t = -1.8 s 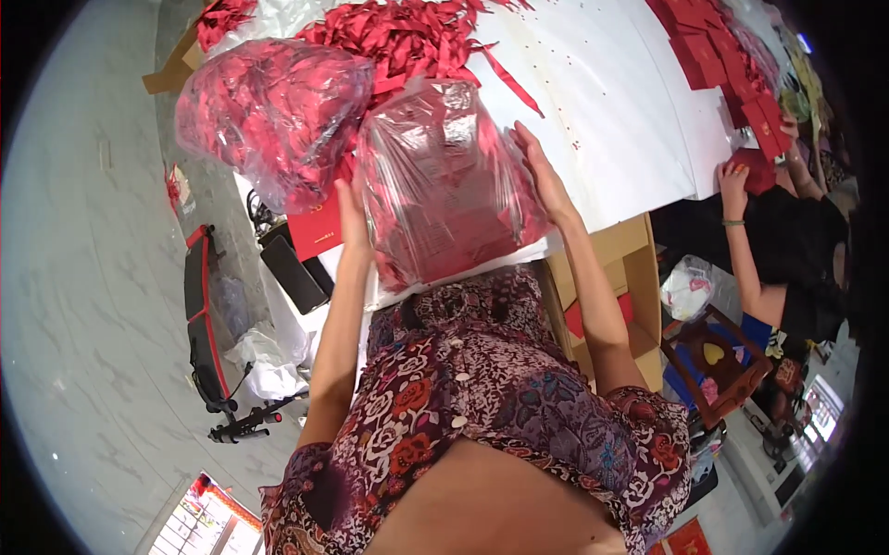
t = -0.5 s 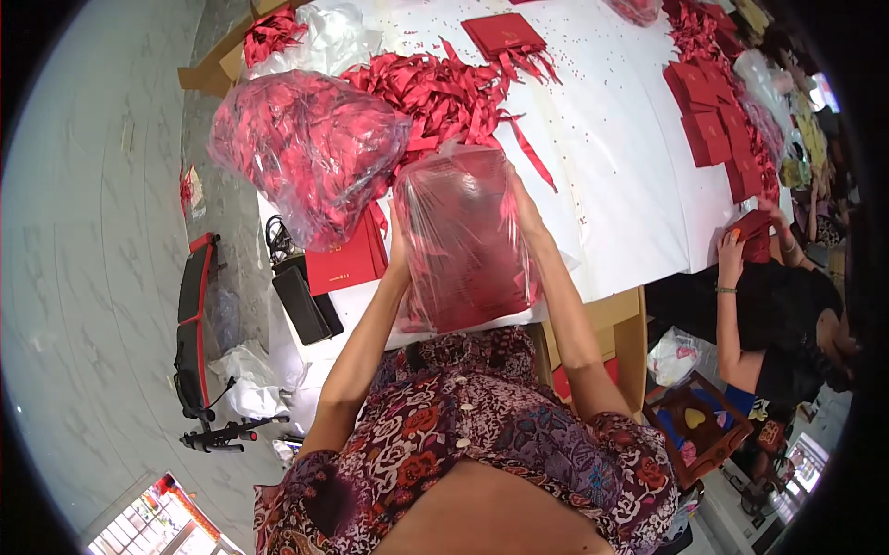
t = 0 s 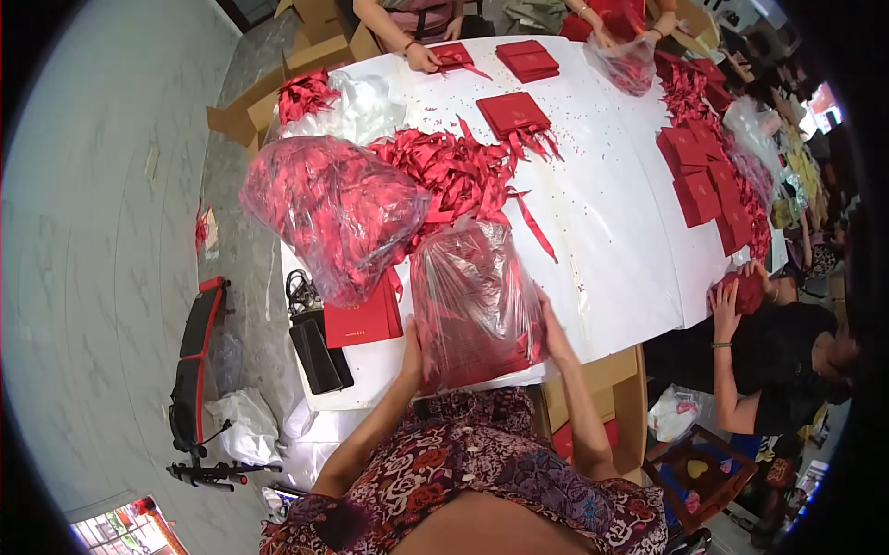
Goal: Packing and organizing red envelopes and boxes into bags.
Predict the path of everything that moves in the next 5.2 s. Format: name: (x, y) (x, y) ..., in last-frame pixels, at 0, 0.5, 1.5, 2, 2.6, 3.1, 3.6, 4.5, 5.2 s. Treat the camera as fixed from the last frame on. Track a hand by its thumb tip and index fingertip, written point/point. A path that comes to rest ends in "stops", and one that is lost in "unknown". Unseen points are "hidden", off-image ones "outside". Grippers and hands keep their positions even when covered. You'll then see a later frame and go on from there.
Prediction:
left hand: (407, 316)/(434, 310) (411, 308)/(432, 304) (424, 251)/(428, 241) (410, 254)/(420, 243) (440, 259)/(428, 263) (443, 259)/(430, 265) (449, 251)/(445, 262) unknown
right hand: (544, 299)/(534, 287) (536, 292)/(525, 289) (482, 234)/(481, 234) (527, 221)/(511, 215) (452, 237)/(452, 233) (454, 240)/(452, 236) (452, 244)/(450, 240) (509, 201)/(479, 206) (566, 276)/(546, 274)

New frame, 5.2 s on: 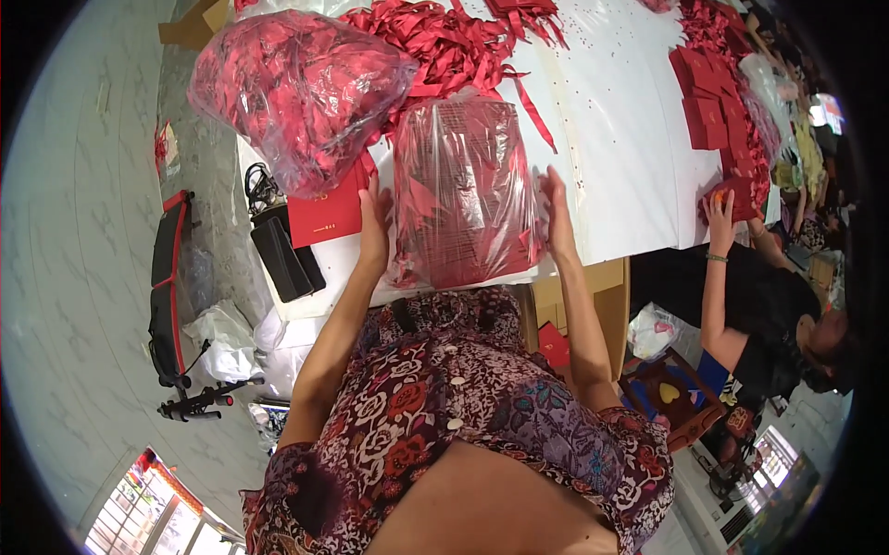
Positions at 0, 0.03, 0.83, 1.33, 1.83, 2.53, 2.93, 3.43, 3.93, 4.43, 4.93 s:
plastic-wrapped bundle of red envelopes: (463, 191) (463, 191) (463, 191) (468, 182) (491, 140) (485, 153) (519, 139) (552, 109) outside outside outside
left hand: (374, 181)/(390, 169) (379, 184)/(393, 173) (381, 156)/(410, 158) (393, 155)/(434, 156) (428, 160)/(405, 127) (407, 77)/(441, 72) (432, 91)/(459, 102) (468, 74)/(485, 75) outside outside outside
right hand: (572, 175)/(546, 168) (571, 189)/(551, 177) (564, 178)/(547, 168) (531, 153)/(503, 148) (559, 148)/(541, 126) (524, 210)/(508, 198) (559, 167)/(545, 146) (585, 168)/(565, 141) outside outside outside

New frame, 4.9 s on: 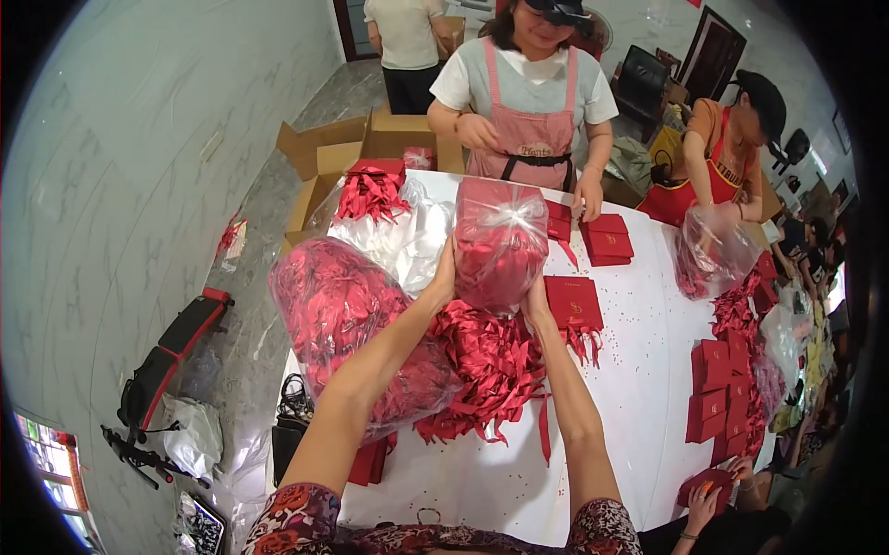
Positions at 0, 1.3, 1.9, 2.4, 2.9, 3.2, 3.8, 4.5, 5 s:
clear plastic bag of red ribbons: (350, 326) (350, 326) (364, 329) (356, 313) (361, 319) (359, 337) (358, 348) stops
stack of red envelopes with gold logo: (369, 461) (369, 461) (369, 461) (369, 461) (359, 444) (378, 455) (368, 456) (415, 468) (425, 443)
left hand: (450, 228)/(473, 227) (296, 368)/(300, 350) (375, 433)/(313, 388) (357, 384)/(353, 352) (359, 379)/(355, 348) (362, 412)/(322, 372) (350, 440)/(322, 414) (403, 460)/(381, 434) (398, 445)/(386, 412)
right hand: (540, 254)/(519, 245) (528, 381)/(520, 381) (401, 409)/(410, 400) (376, 422)/(382, 407) (363, 467)/(342, 447) (390, 487)/(378, 461) (402, 470)/(427, 452) (434, 473)/(462, 458) (454, 450)/(467, 439)

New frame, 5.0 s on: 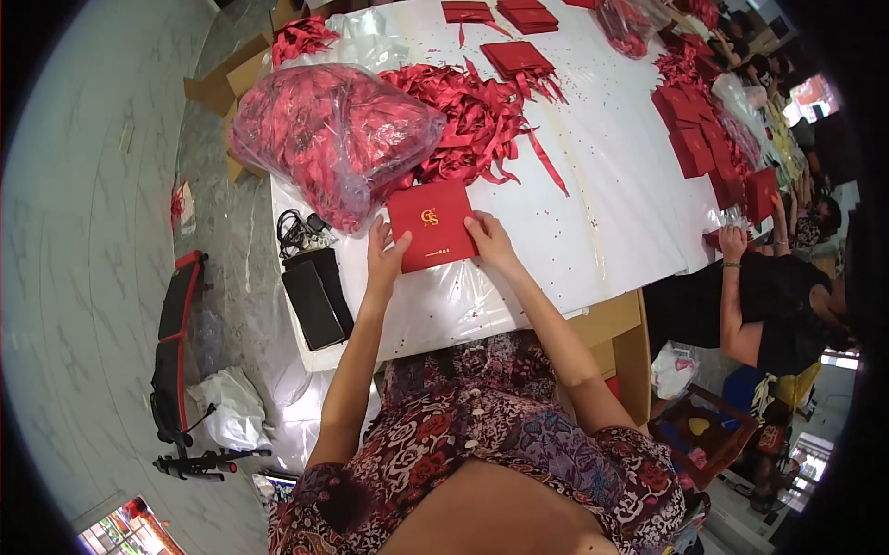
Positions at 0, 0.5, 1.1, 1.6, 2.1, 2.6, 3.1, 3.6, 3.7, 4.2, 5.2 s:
stack of red envelopes with gold logo: (431, 225) (422, 219) (422, 216) (422, 216) (414, 215) (425, 222) (419, 225) (399, 216) (400, 215) (409, 258) (414, 252)
single red envelope with gold logo: hidden hidden (424, 221) (502, 223) (500, 258) (508, 259) stops
left hand: (405, 237)/(380, 218) (423, 261)/(382, 227) (416, 308)/(402, 288) (397, 279)/(379, 266) (409, 231)/(378, 233) (406, 241)/(365, 216) (420, 264)/(401, 224) (399, 252)/(383, 212) (391, 255)/(381, 215) (408, 261)/(411, 247) (377, 280)/(387, 280)
right hand: (462, 224)/(469, 215) (454, 257)/(468, 221) (445, 239)/(437, 223) (537, 246)/(534, 231) (518, 271)/(515, 254) (489, 261)/(503, 232) (465, 226)/(470, 217) (436, 203)/(424, 213) (437, 204)/(425, 214) (448, 239)/(457, 220) (426, 267)/(429, 237)

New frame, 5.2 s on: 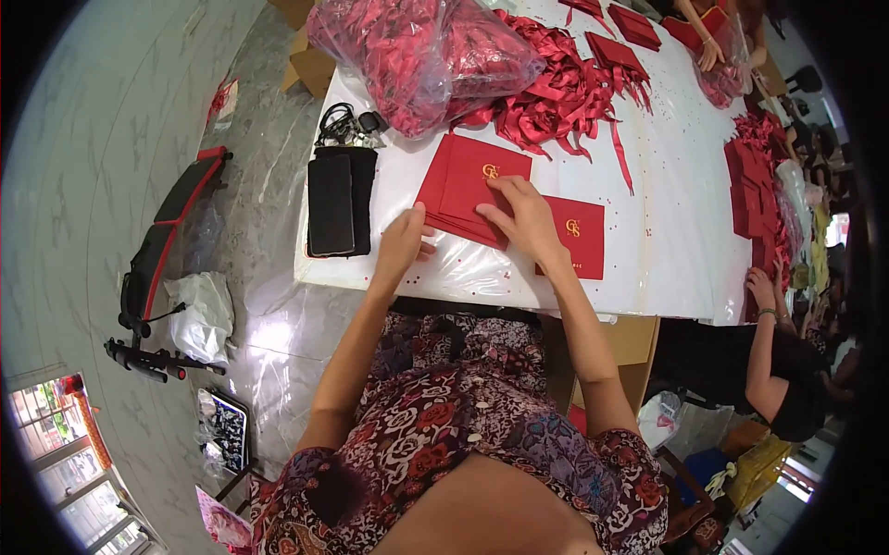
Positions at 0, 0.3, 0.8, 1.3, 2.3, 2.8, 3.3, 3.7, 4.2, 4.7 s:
stack of red envelopes with gold logo: (474, 189) (473, 185) (466, 193) (440, 189) (448, 193) (473, 189) (466, 162) (480, 161) stops
single red envelope with gold logo: (571, 239) (571, 239) (571, 239) (571, 239) (571, 239) (571, 239) (571, 239) (570, 237) (523, 236) (530, 239)
red envelope with gold logo: hidden (483, 182) (541, 162) (467, 180) (516, 183) (475, 185) (470, 161) (481, 158) stops
left hand: (420, 205)/(428, 214) (431, 209)/(414, 197) (476, 229)/(454, 193) (436, 208)/(404, 179) (433, 198)/(419, 177) (443, 206)/(420, 175) (433, 187)/(413, 154) (466, 206)/(457, 158) (439, 203)/(464, 175) (502, 268)/(518, 242)
right hand: (482, 209)/(495, 181) (460, 236)/(489, 179) (552, 189)/(559, 171) (495, 207)/(498, 164) (533, 205)/(514, 197) (505, 244)/(514, 233) (485, 189)/(505, 176) (562, 249)/(597, 232) (538, 251)/(560, 235) (541, 163)/(549, 163)

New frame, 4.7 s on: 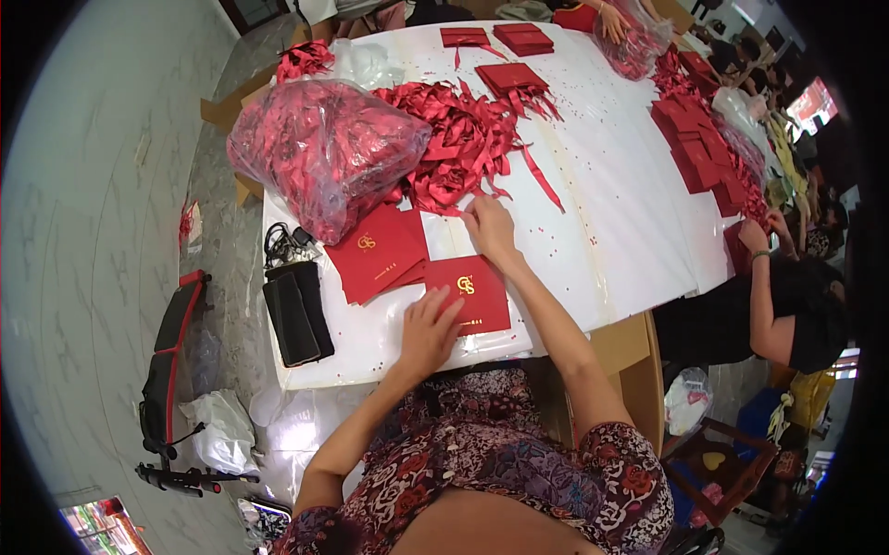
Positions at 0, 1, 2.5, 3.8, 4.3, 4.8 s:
single red envelope with gold logo: (468, 294) (461, 292) (474, 321) (469, 311) stops
red satin ribbon: (451, 211) (492, 278) (476, 280) (502, 290) (486, 263) (478, 284)
left hand: (456, 327)/(459, 300) (491, 284)/(497, 278) (475, 287)/(477, 275) (480, 278)/(471, 270) (481, 261)/(488, 271) (477, 283)/(478, 294)
right hand: (464, 217)/(472, 213) (548, 265)/(546, 265) (482, 282)/(492, 277) (518, 327)/(530, 323) (492, 289)/(486, 285) (490, 314)/(484, 315)

